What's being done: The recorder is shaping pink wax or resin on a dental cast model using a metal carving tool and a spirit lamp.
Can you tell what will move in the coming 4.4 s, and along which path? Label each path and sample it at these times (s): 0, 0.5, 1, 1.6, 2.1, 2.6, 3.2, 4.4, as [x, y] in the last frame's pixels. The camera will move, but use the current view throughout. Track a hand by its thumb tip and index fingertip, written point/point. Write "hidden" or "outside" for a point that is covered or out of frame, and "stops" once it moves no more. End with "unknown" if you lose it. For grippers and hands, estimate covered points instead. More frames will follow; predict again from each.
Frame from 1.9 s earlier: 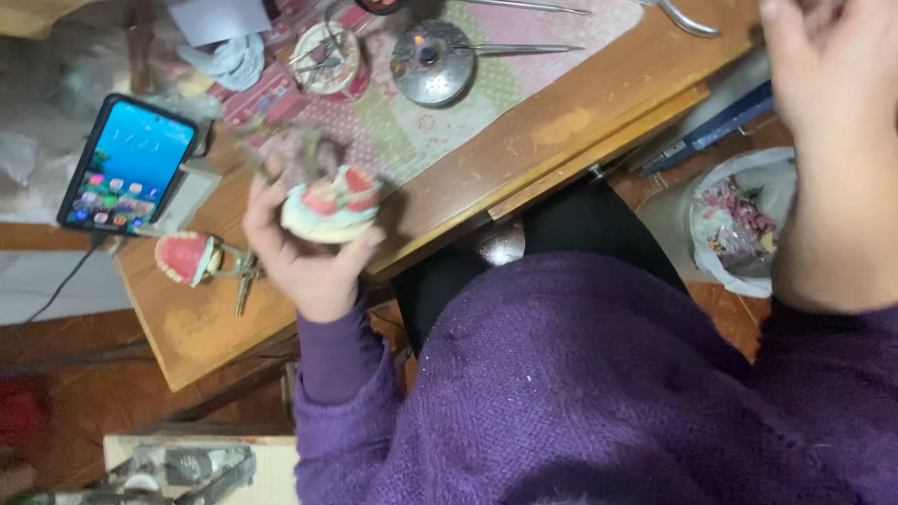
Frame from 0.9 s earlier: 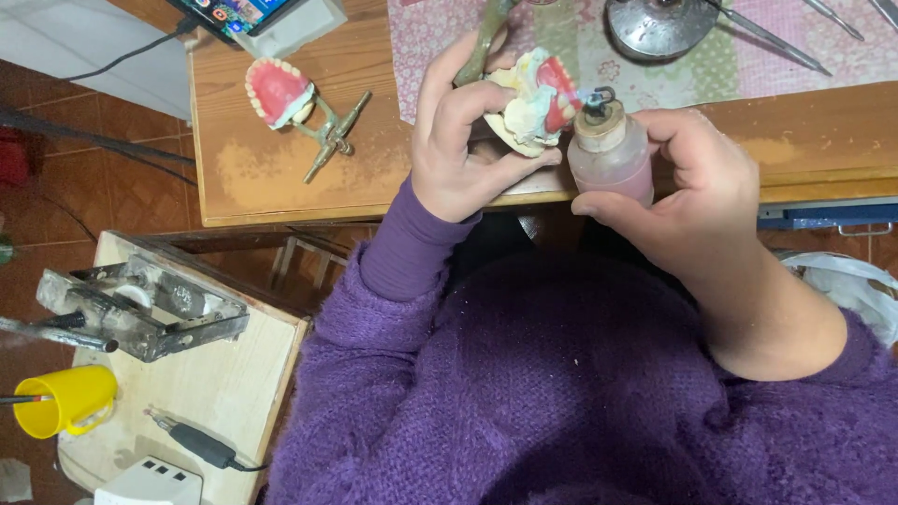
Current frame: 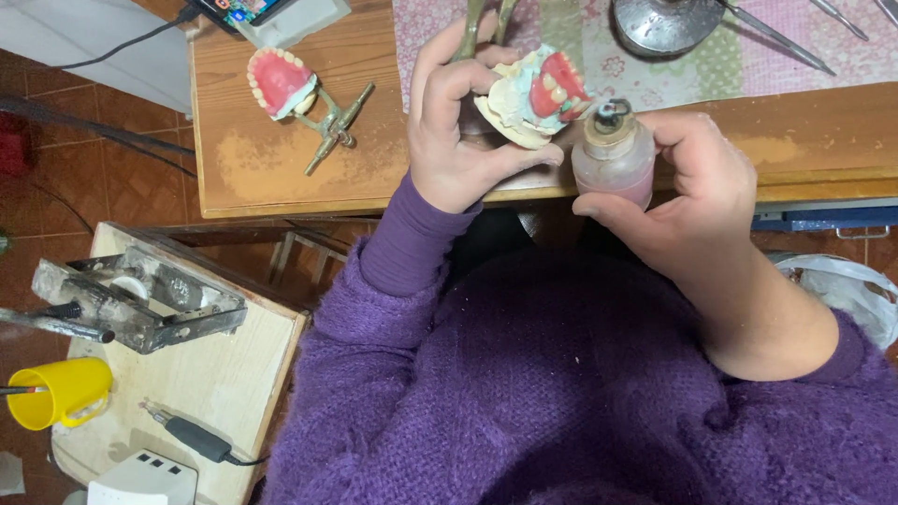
lower dental cast with pink wax on brass articulator: [537, 97] [532, 100] [517, 88] [502, 77] [489, 68] [486, 50] [483, 52] [467, 51]
plastic alcohol torch bottle: [612, 159] [624, 149] [626, 149] [611, 138] [608, 127] [630, 122] [639, 119] [557, 109]
left hand: [570, 162]/[491, 78] [568, 165]/[493, 68] [539, 162]/[474, 68] [517, 137]/[463, 44] [499, 122]/[456, 34] [490, 105]/[449, 23] [477, 95]/[446, 17] [437, 86]/[437, 17]
right hand: [571, 199]/[630, 132] [577, 192]/[640, 119] [578, 193]/[646, 116] [565, 175]/[632, 102] [573, 162]/[634, 99] [617, 156]/[644, 88] [630, 148]/[652, 106] [531, 167]/[585, 82]

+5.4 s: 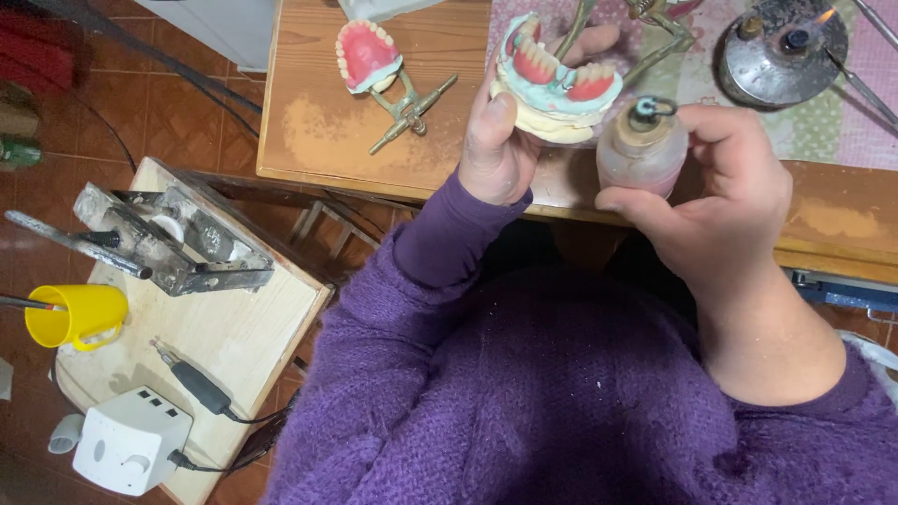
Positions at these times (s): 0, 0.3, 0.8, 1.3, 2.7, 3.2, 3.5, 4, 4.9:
lower dental cast with pink wax on brass articulator: [556, 84] [549, 91] [545, 94] [544, 98] [565, 88] [554, 101] [569, 122] [604, 134] [644, 144]
plastic alcohol torch bottle: [641, 149] [650, 145] [631, 166] [660, 161] [665, 154] outside hidden hidden hidden
metal wax carving tool: [870, 95] [870, 95] [870, 95] [870, 95] [870, 95] [870, 95] [870, 95] [878, 104] outside
left hand: [508, 102]/[556, 18] [499, 106]/[553, 21] [497, 107]/[550, 21] [495, 101]/[555, 24] [500, 122]/[549, 37] [495, 97]/[550, 50] [555, 192]/[586, 80] [589, 171]/[607, 114] [614, 187]/[642, 117]
right hand: [597, 192]/[669, 123] [606, 185]/[680, 122] [589, 215]/[654, 136] [609, 197]/[691, 128] [609, 185]/[704, 117] outside outside [897, 140]/outside outside

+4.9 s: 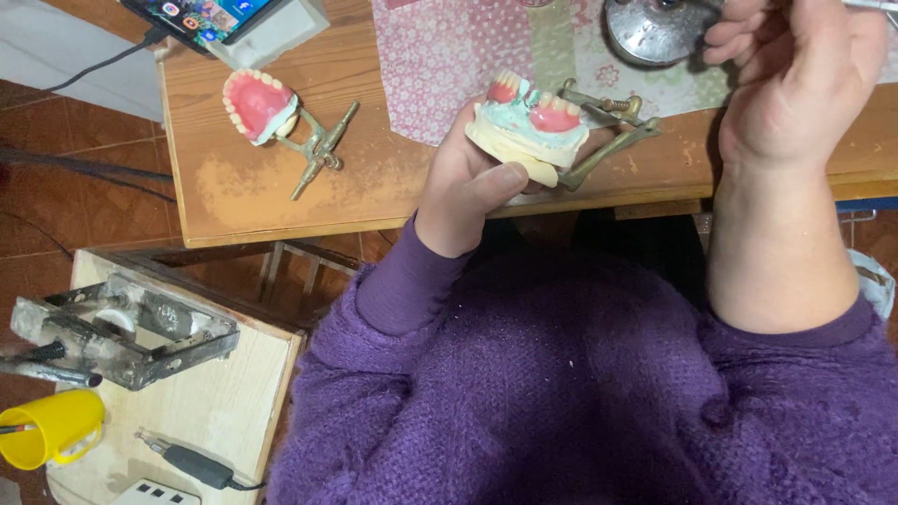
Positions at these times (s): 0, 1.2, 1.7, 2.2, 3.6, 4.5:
lower dental cast with pink wax on brass articulator: [528, 129] [543, 126] [565, 131] [570, 135] [567, 135] [561, 134]
metal wax carving tool: [863, 3] [891, 18] [885, 16] [881, 17] [744, 133] [740, 129]
left hand: [509, 179]/[520, 102] [513, 186]/[539, 89] [539, 166]/[573, 117] [535, 161]/[573, 113] [526, 156]/[563, 110] [523, 151]/[564, 103]
right hand: outside outside outside outside [761, 115]/[736, 123] [755, 119]/[735, 113]

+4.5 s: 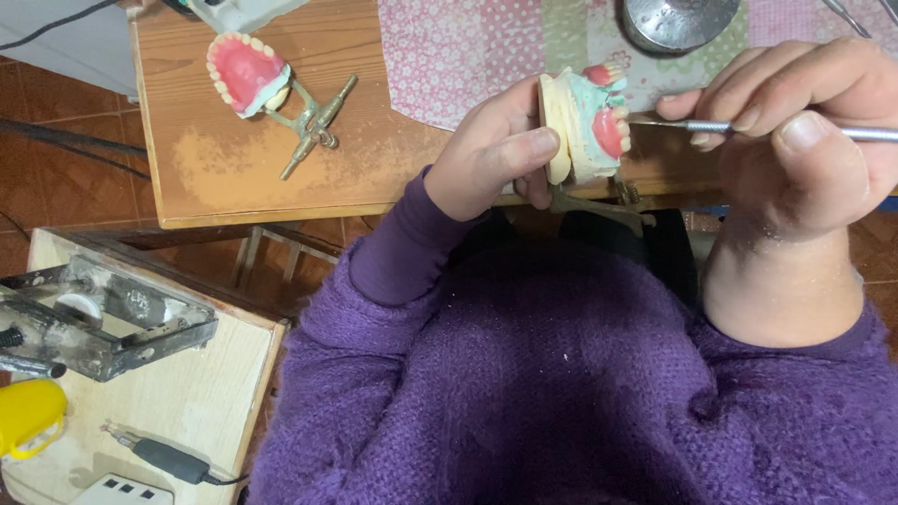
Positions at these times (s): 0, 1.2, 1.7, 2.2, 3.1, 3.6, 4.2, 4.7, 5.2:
lower dental cast with pink wax on brass articulator: [585, 125] [577, 111] [579, 115] [577, 112] [577, 108] [575, 109] [574, 108] [575, 109] [552, 110]
metal wax carving tool: [772, 130] [873, 24] [872, 26] [782, 189] [742, 212] [757, 191] [770, 138] [771, 145] outside
left hand: [548, 141]/[586, 92] [542, 142]/[564, 77] [552, 146]/[567, 76] [558, 147]/[565, 76] [553, 138]/[561, 76] [550, 137]/[559, 75] [547, 136]/[561, 79] [544, 134]/[561, 79] [521, 134]/[548, 80]
right hand: [794, 120]/[773, 113] outside outside [734, 185]/[704, 161] [688, 208]/[672, 174] [699, 164]/[688, 160] [740, 130]/[705, 126] [738, 139]/[708, 138] [853, 160]/outside

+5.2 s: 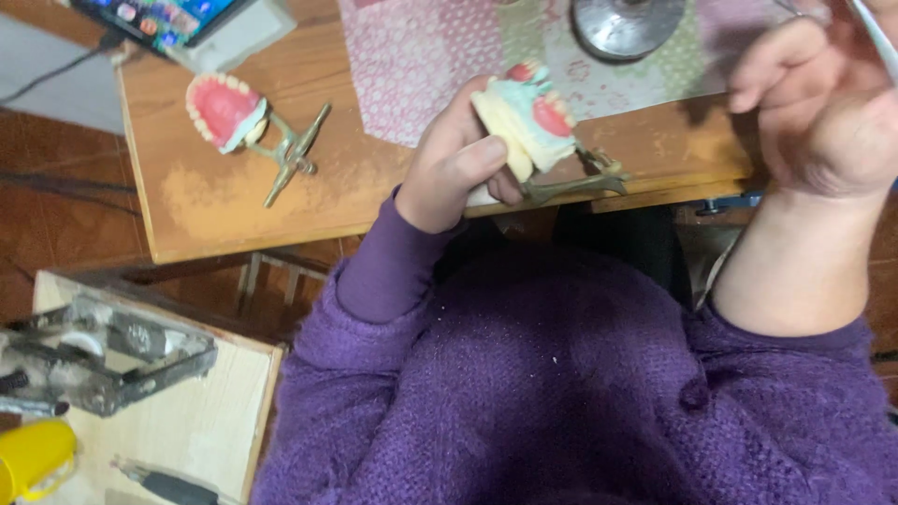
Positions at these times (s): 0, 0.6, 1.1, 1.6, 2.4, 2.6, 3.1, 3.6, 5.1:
lower dental cast with pink wax on brass articulator: [526, 121] [526, 111] [526, 112] [524, 100] [520, 99] [515, 100] [491, 97] [503, 110] [532, 129]
plastic alcohol torch bottle: hidden hidden [843, 40] [625, 155] [639, 149] [643, 144] [647, 138] [623, 141] hidden
metal wax carving tool: [873, 34] [747, 30] stops
left hand: [497, 144]/[522, 93] [508, 138]/[523, 73] [518, 156]/[505, 70] [536, 155]/[485, 57] [527, 157]/[483, 55] [518, 155]/[479, 54] [531, 142]/[425, 41] [542, 123]/[448, 94] [573, 150]/[471, 117]

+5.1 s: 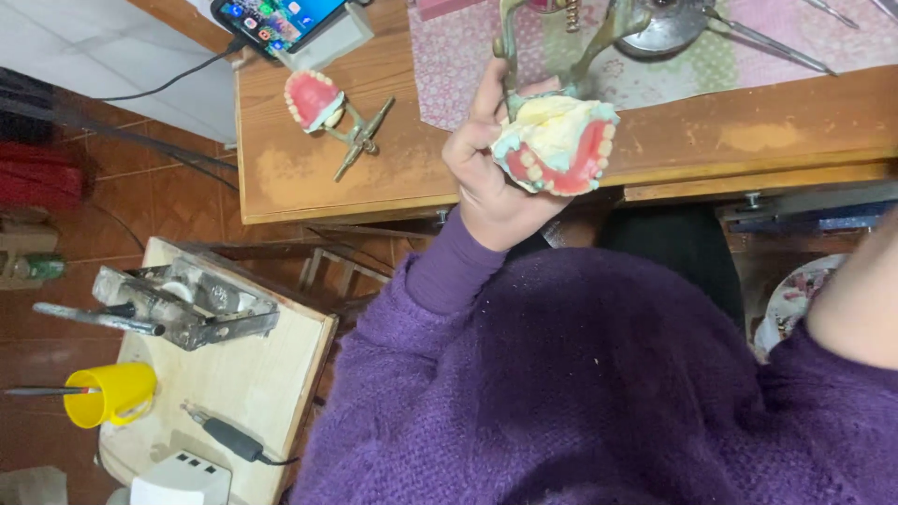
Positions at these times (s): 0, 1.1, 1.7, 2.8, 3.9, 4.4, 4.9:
lower dental cast with pink wax on brass articulator: [557, 143] [572, 161] [531, 34] [533, 47] [541, 53] stops
metal wax carving tool: [769, 41] hidden [748, 30] outside outside [716, 54] [713, 58]
left hand: [597, 162]/[502, 134] [493, 116]/[586, 89] outside outside outside outside outside
right hand: [878, 78]/[854, 26] [666, 30]/[642, 14] [782, 42]/[779, 44] outside outside [748, 40]/[718, 43] [738, 51]/[720, 43]

